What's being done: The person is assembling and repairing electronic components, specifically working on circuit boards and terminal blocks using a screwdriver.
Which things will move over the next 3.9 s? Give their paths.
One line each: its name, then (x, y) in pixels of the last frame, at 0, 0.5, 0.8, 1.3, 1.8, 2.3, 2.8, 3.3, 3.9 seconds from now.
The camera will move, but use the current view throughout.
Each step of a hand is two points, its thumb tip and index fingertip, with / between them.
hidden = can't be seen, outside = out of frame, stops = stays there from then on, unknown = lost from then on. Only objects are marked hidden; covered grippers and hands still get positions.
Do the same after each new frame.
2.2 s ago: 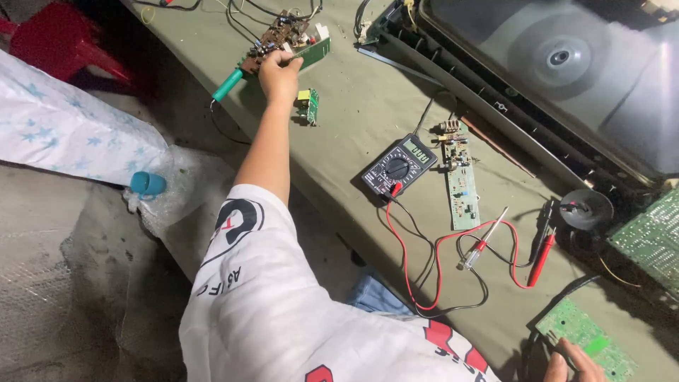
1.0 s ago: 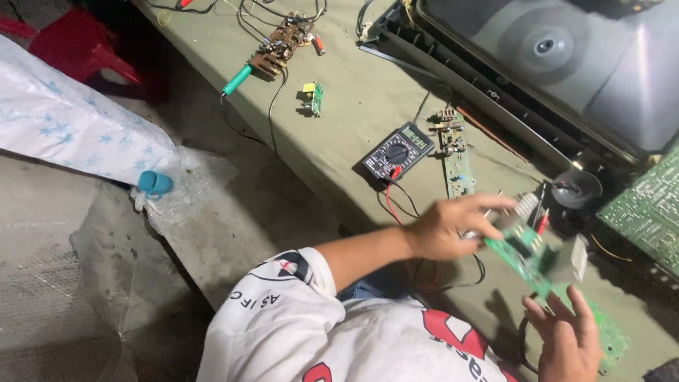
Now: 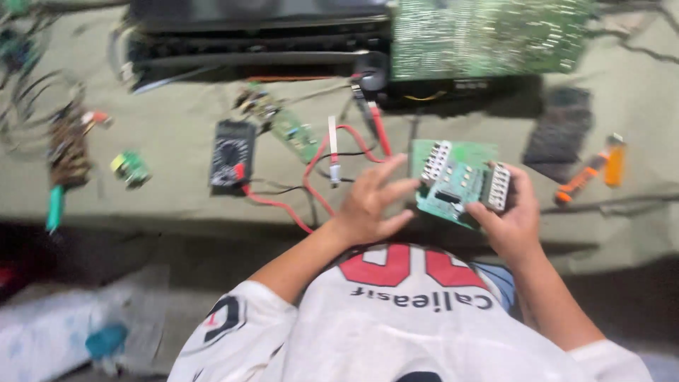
green circuit board with white terminal blocks: (463, 187) (483, 193) (500, 187) (487, 183) (473, 180) (460, 177) (446, 175) stops
flat light green circuit board: (467, 154) (446, 162) (466, 159) (459, 134) (349, 86) (287, 104) (295, 111) (301, 111) (306, 113)
left hand: (412, 213)/(418, 183) (435, 197)/(441, 159) (451, 188)/(456, 153) (443, 169)/(438, 121) (353, 122)/(329, 82) (298, 136)/(274, 104) (302, 144)/(280, 111) (306, 142)/(284, 111) (309, 142)/(288, 111)
right hand: (467, 207)/(495, 165) (492, 208)/(520, 175) (513, 204)/(528, 178) unknown

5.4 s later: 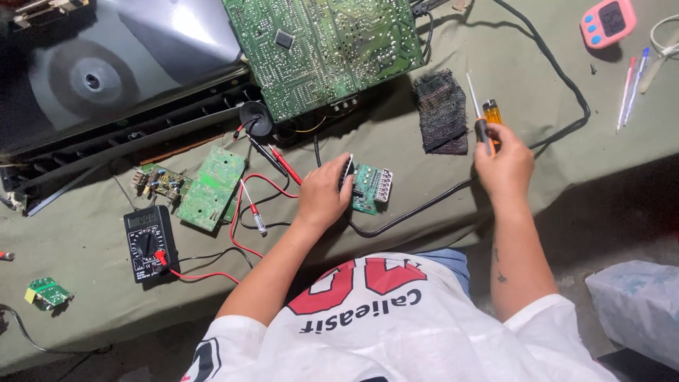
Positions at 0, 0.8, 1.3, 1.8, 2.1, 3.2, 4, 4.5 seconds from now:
green circuit board with white terminal blocks: (366, 187) (365, 163) (357, 154) (356, 156) (355, 156) (353, 153) stops
orange and black screwdriver: (483, 133) (517, 141) (433, 131) (418, 139) (416, 142) (405, 139) (395, 138) (386, 124)
left hand: (352, 177)/(348, 154) (355, 146)/(358, 132) (385, 178)/(377, 163) (378, 185)/(373, 169) (377, 184)/(373, 169) (381, 175)/(378, 168) stops
right hand: (480, 146)/(487, 128) (564, 106)/(547, 116) (449, 103)/(438, 115) (422, 116)/(415, 129) (419, 119)/(413, 131) (402, 119)/(398, 128) (399, 129)/(388, 129) (380, 97)/(366, 116)

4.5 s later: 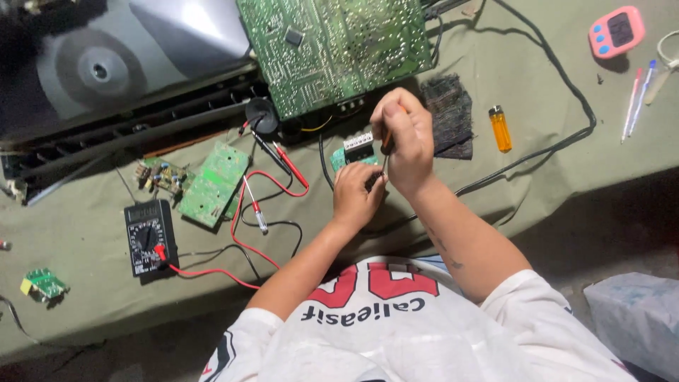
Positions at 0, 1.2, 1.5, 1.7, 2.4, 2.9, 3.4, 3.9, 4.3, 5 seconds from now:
orange and black screwdriver: (393, 129) (399, 147) (396, 153) (394, 153) (403, 145) (409, 148) (403, 130) (394, 138) (388, 155) (390, 152)
right hand: (389, 103)/(373, 121) (416, 126)/(396, 131) (407, 139)/(386, 148) (397, 150)/(394, 137) (426, 129)/(393, 134) (423, 142)/(413, 122) (429, 109)/(400, 107) (418, 119)/(394, 114) (397, 156)/(388, 128) (403, 148)/(397, 123)

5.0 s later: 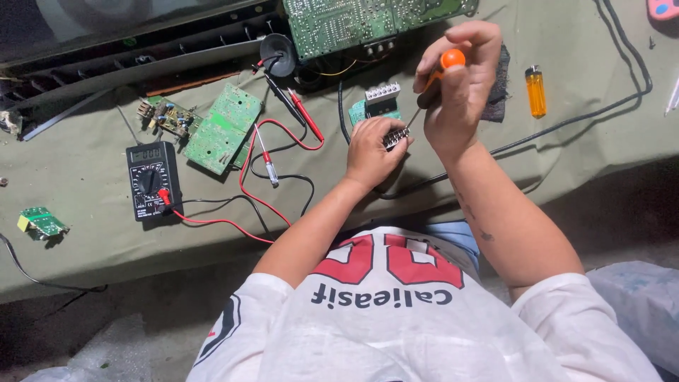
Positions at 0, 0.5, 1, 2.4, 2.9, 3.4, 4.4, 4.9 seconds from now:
orange and black screwdriver: (439, 79) (442, 75) (431, 84) (435, 86) (442, 89) (435, 98) (437, 96) (433, 91)
right hand: (459, 69)/(450, 45) (475, 55)/(439, 40) (456, 64)/(419, 65) (457, 66)/(428, 61) (454, 67)/(448, 62) (433, 87)/(435, 61) (447, 79)/(426, 76) (427, 94)/(440, 70)

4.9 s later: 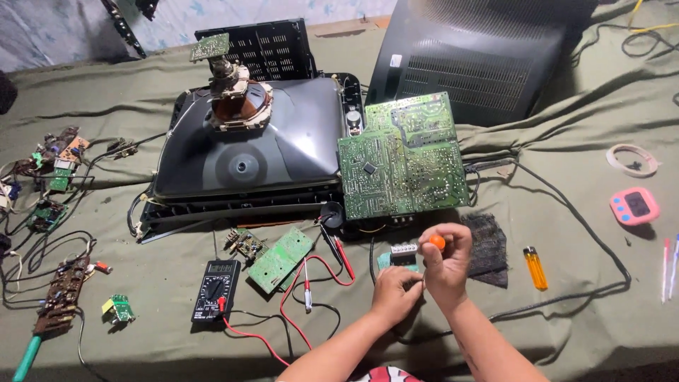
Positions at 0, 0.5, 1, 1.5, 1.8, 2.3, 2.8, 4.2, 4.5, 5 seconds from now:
orange and black screwdriver: (434, 245) (439, 236) (441, 240) (433, 236) (425, 244) (339, 276) (401, 220) (461, 238) stops
left hand: (423, 284)/(425, 280) (424, 281)/(424, 277) (425, 279)/(424, 276) (424, 281)/(424, 280) (425, 282)/(421, 280) (400, 307)/(409, 286) (423, 283)/(419, 279) (428, 280)/(425, 275) stops
right hand: (429, 246)/(439, 233) (445, 234)/(442, 222) (444, 237)/(442, 226) (439, 236)/(435, 225) (444, 231)/(425, 232) (351, 292)/(356, 266) (406, 246)/(404, 241) (453, 232)/(448, 229) stops

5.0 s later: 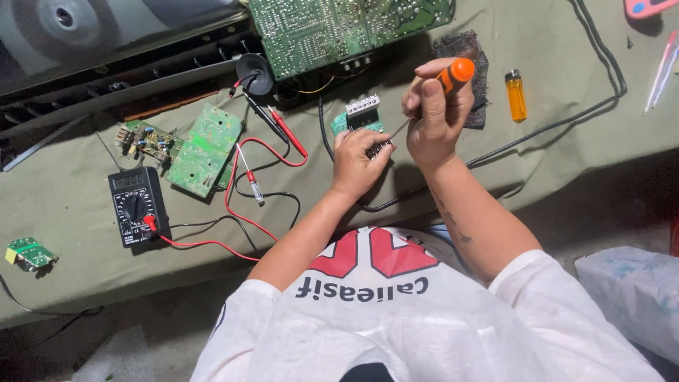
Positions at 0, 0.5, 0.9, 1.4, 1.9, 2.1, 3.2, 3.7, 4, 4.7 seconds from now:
orange and black screwdriver: (443, 85) (417, 87) (410, 93) (406, 89) (402, 95) (409, 92) (404, 93) (407, 99) stops
right hand: (431, 82)/(420, 77) (418, 92)/(399, 70) (419, 94)/(405, 68) (418, 78)/(395, 66) (412, 83)/(405, 72) (434, 69)/(402, 68) (419, 90)/(404, 73) (409, 101)/(412, 79) (425, 103)/(397, 76) (426, 103)/(399, 79)

